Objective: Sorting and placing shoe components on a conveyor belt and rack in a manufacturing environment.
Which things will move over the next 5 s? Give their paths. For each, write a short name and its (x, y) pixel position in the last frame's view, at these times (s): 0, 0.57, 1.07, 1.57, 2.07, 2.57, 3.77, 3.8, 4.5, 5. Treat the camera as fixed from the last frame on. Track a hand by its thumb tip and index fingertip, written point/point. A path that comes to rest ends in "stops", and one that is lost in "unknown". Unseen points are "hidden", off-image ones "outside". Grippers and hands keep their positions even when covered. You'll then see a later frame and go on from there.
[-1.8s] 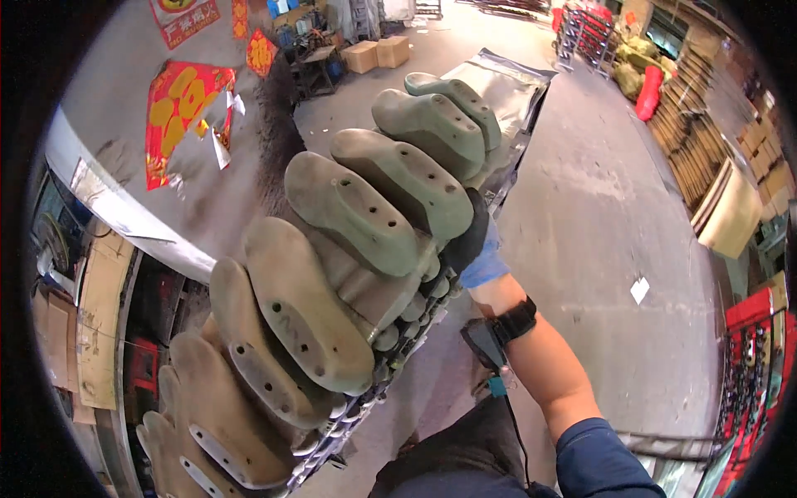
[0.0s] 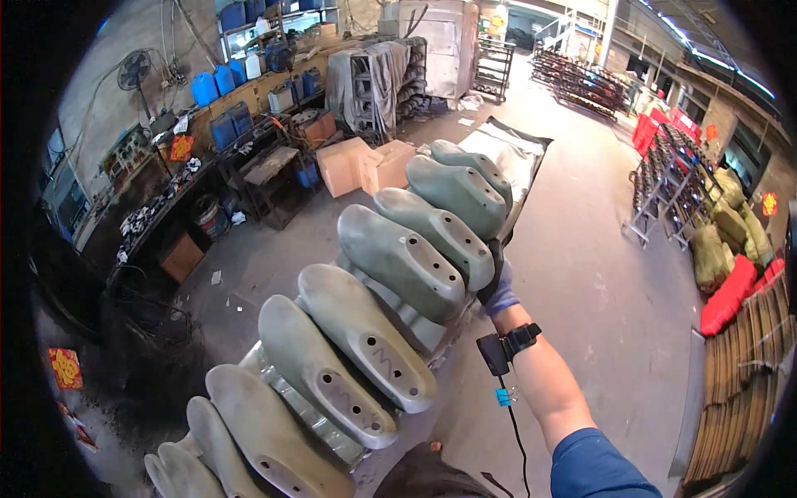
wheeled rack loaded with shoe lasts: (398, 330) (482, 168) (496, 112) (491, 94) (487, 81) (481, 77) hidden hidden hidden hidden
right hand: (493, 240)/(477, 239) (514, 132)/(505, 130) (520, 99)/(513, 98) (506, 84)/(502, 83) (509, 67)/(502, 70) (517, 78)/(511, 81) (497, 96)/(498, 102) (498, 99)/(499, 106) (534, 179)/(541, 190) (591, 327)/(591, 340)

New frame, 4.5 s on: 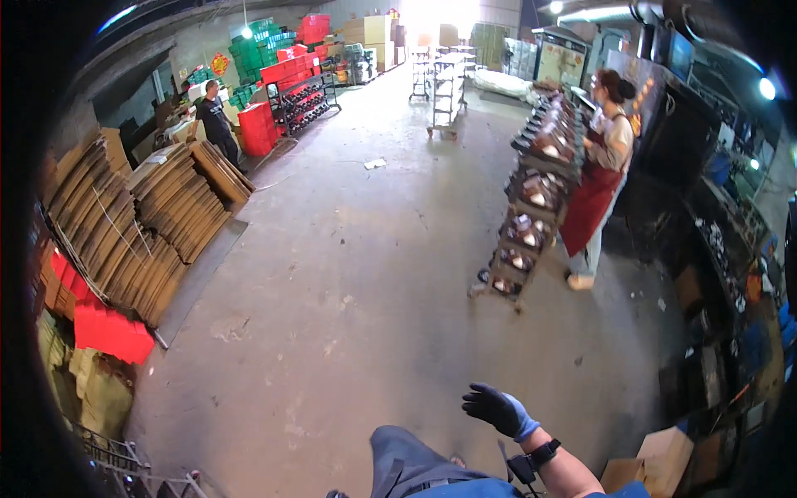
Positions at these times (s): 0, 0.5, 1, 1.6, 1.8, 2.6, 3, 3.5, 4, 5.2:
wheeled rack with grey padded shelves: (446, 93) (446, 93) (446, 93) (446, 93) (446, 93) (446, 93) (454, 79) (459, 74) (464, 69) (503, 63)
left hand: (339, 492)/(342, 489) (319, 273)/(318, 277) (347, 216)/(346, 220) (385, 118)/(383, 120) (404, 104)/(403, 106) (405, 81)/(404, 82) (408, 78)/(407, 79) (437, 63)/(438, 65) (457, 60)/(456, 61) (497, 70)/(500, 74)
right hand: (494, 391)/(475, 387) (424, 219)/(417, 222) (421, 141)/(417, 145) (440, 111)/(438, 113) (448, 108)/(446, 110) (439, 71)/(439, 73) (444, 65)/(443, 66) (460, 67)/(461, 69) (462, 73)/(465, 75) (487, 67)/(489, 70)

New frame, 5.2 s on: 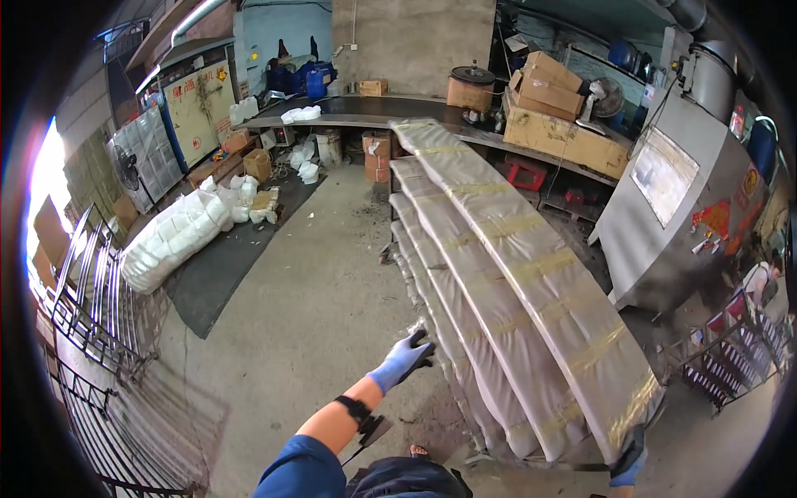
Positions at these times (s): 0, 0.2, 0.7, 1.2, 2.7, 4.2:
wheeled rack with grey padded shelves: (517, 299) (516, 271) (478, 264) (496, 150) stops
black metal bar rack: (106, 436) (106, 436) (106, 436) (106, 436) (94, 413) (232, 235)
left hand: (430, 344)/(424, 332) (326, 377)/(322, 370) (183, 460)/(182, 462) unknown
right hand: (640, 429)/(632, 419) (619, 380)/(612, 373) (558, 353)/(570, 341) (297, 307)/(307, 310) (260, 416)/(266, 414) (381, 309)/(385, 310)

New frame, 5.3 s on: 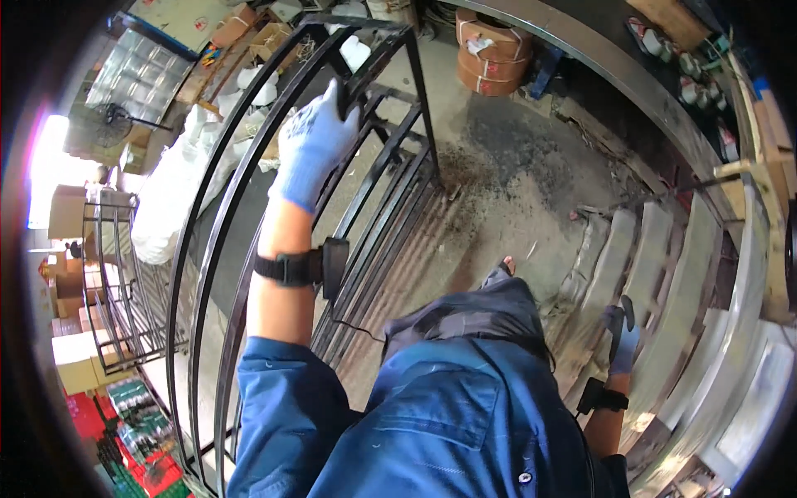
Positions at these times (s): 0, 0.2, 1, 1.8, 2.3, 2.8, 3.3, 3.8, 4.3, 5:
wheeled rack with grey padded shelves: (673, 317) (673, 317) (673, 317) (673, 317) (673, 317) (673, 317) (673, 317) (673, 317) (690, 341) (718, 298)
black metal bar rack: (305, 237) (330, 209) (398, 49) (372, 52) (376, 58) (364, 55) (370, 40) outside stops
left hand: (356, 111)/(332, 91) (346, 115)/(321, 97) outside outside (363, 39)/(346, 40) (342, 50)/(327, 45) (341, 41)/(322, 35) (614, 37)/(620, 16) (750, 207)/(749, 199) (765, 165)/(764, 166)
right hand: (626, 311)/(625, 299) (662, 269)/(660, 260) (675, 232)/(672, 228) (667, 216)/(663, 214) (585, 76)/(583, 71) outside/(389, 0) (475, 1)/(463, 0) (693, 354)/(688, 340) (652, 442)/(650, 448) (739, 343)/(737, 363)

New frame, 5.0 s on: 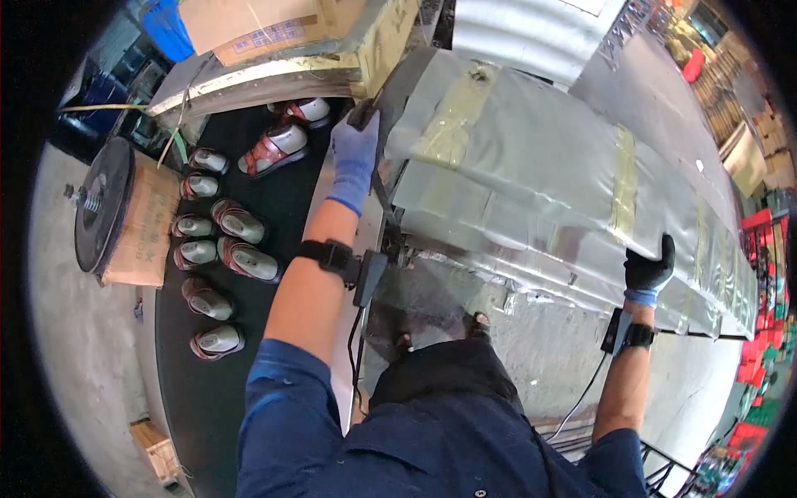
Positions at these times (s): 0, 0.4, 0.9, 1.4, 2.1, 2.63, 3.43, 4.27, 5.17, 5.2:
wheeled rack with grey padded shelves: (560, 193) (569, 184) (536, 173) stops
grey-green shoe last: (219, 340) (219, 340) (219, 340) (203, 344) (287, 390) (439, 149) (502, 116) stops
grey-green shoe last: (209, 300) (209, 300) (209, 300) (209, 300) (285, 358) (514, 186) (554, 150) stops
grey-green shoe last: (253, 261) (253, 261) (253, 261) (253, 261) (253, 261) (253, 261) (253, 261) (253, 261) (231, 308) (230, 307)
grey-green shoe last: (242, 224) (242, 224) (242, 224) (242, 224) (242, 224) (242, 224) (242, 224) (242, 224) (231, 267) (232, 266)
brown strap sandal: (213, 344) (213, 344) (213, 344) (193, 348) (234, 375) (234, 375) (225, 382) outside hidden hidden
brown strap sandal: (203, 296) (203, 296) (203, 296) (203, 296) (203, 296) (203, 296) (232, 354) outside hidden hidden
brown strap sandal: (243, 258) (243, 258) (243, 258) (243, 258) (243, 258) (243, 258) (243, 258) (243, 258) (214, 304) (213, 302)
brown strap sandal: (233, 218) (233, 218) (233, 218) (233, 218) (233, 218) (233, 218) (233, 218) (233, 218) (211, 261) (212, 260)
left hand: (372, 112)/(365, 105) (361, 109)/(359, 102) (275, 396)/(266, 391) (214, 332)/(201, 353) (301, 401)/(292, 395) (430, 216)/(396, 144) (264, 368)/(244, 389) outside (234, 304)/(212, 313) (233, 304)/(211, 312)
right hand: (649, 243)/(659, 231) (633, 231)/(648, 217) (403, 278)/(390, 264) (215, 319)/(197, 295) (309, 370)/(298, 346) (523, 204)/(519, 181) (362, 275)/(353, 252) (305, 365)/(292, 358) (221, 280)/(218, 247) (222, 279)/(218, 247)

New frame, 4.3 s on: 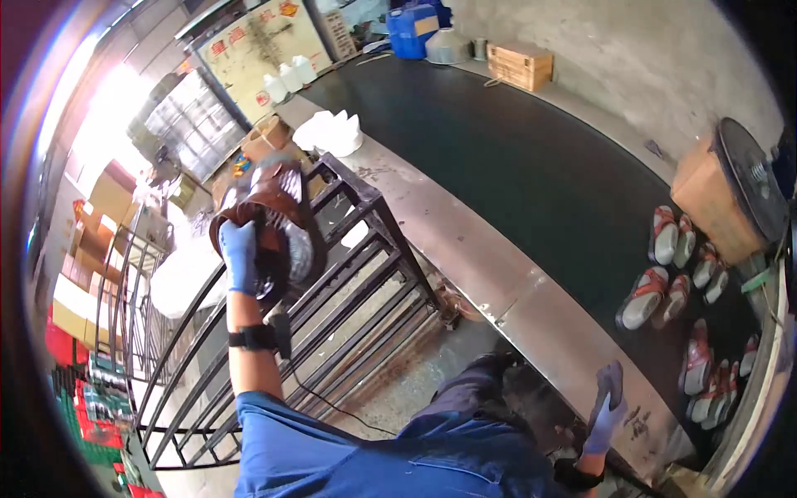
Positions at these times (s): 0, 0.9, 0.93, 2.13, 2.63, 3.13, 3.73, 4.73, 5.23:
grey-green shoe last: (640, 303) (633, 284) (634, 284) hidden hidden hidden hidden hidden hidden
grey-green shoe last: (696, 367) (696, 367) (696, 367) (696, 367) (696, 367) (652, 315) (647, 321) hidden hidden
grey-green shoe last: (714, 403) (714, 403) (714, 403) (714, 403) (714, 403) (680, 375) (659, 350) hidden hidden
brown strap sandal: (645, 294) (642, 274) (643, 274) (602, 265) stops
brown strap sandal: (675, 298) (668, 284) (669, 285) (619, 283) stops
brown strap sandal: (696, 355) (696, 355) (696, 355) (696, 355) (696, 355) (668, 307) (670, 311) (657, 334) (657, 334)
brown strap sandal: (719, 388) (719, 388) (719, 388) (719, 388) (719, 388) (688, 352) (680, 334) (676, 357) (676, 357)
left hand: (249, 222)/(245, 220) (639, 294)/(639, 263) (639, 293)/(640, 262) unknown
right hand: (607, 384)/(612, 368) (656, 287)/(676, 296) (656, 288)/(676, 296) unknown

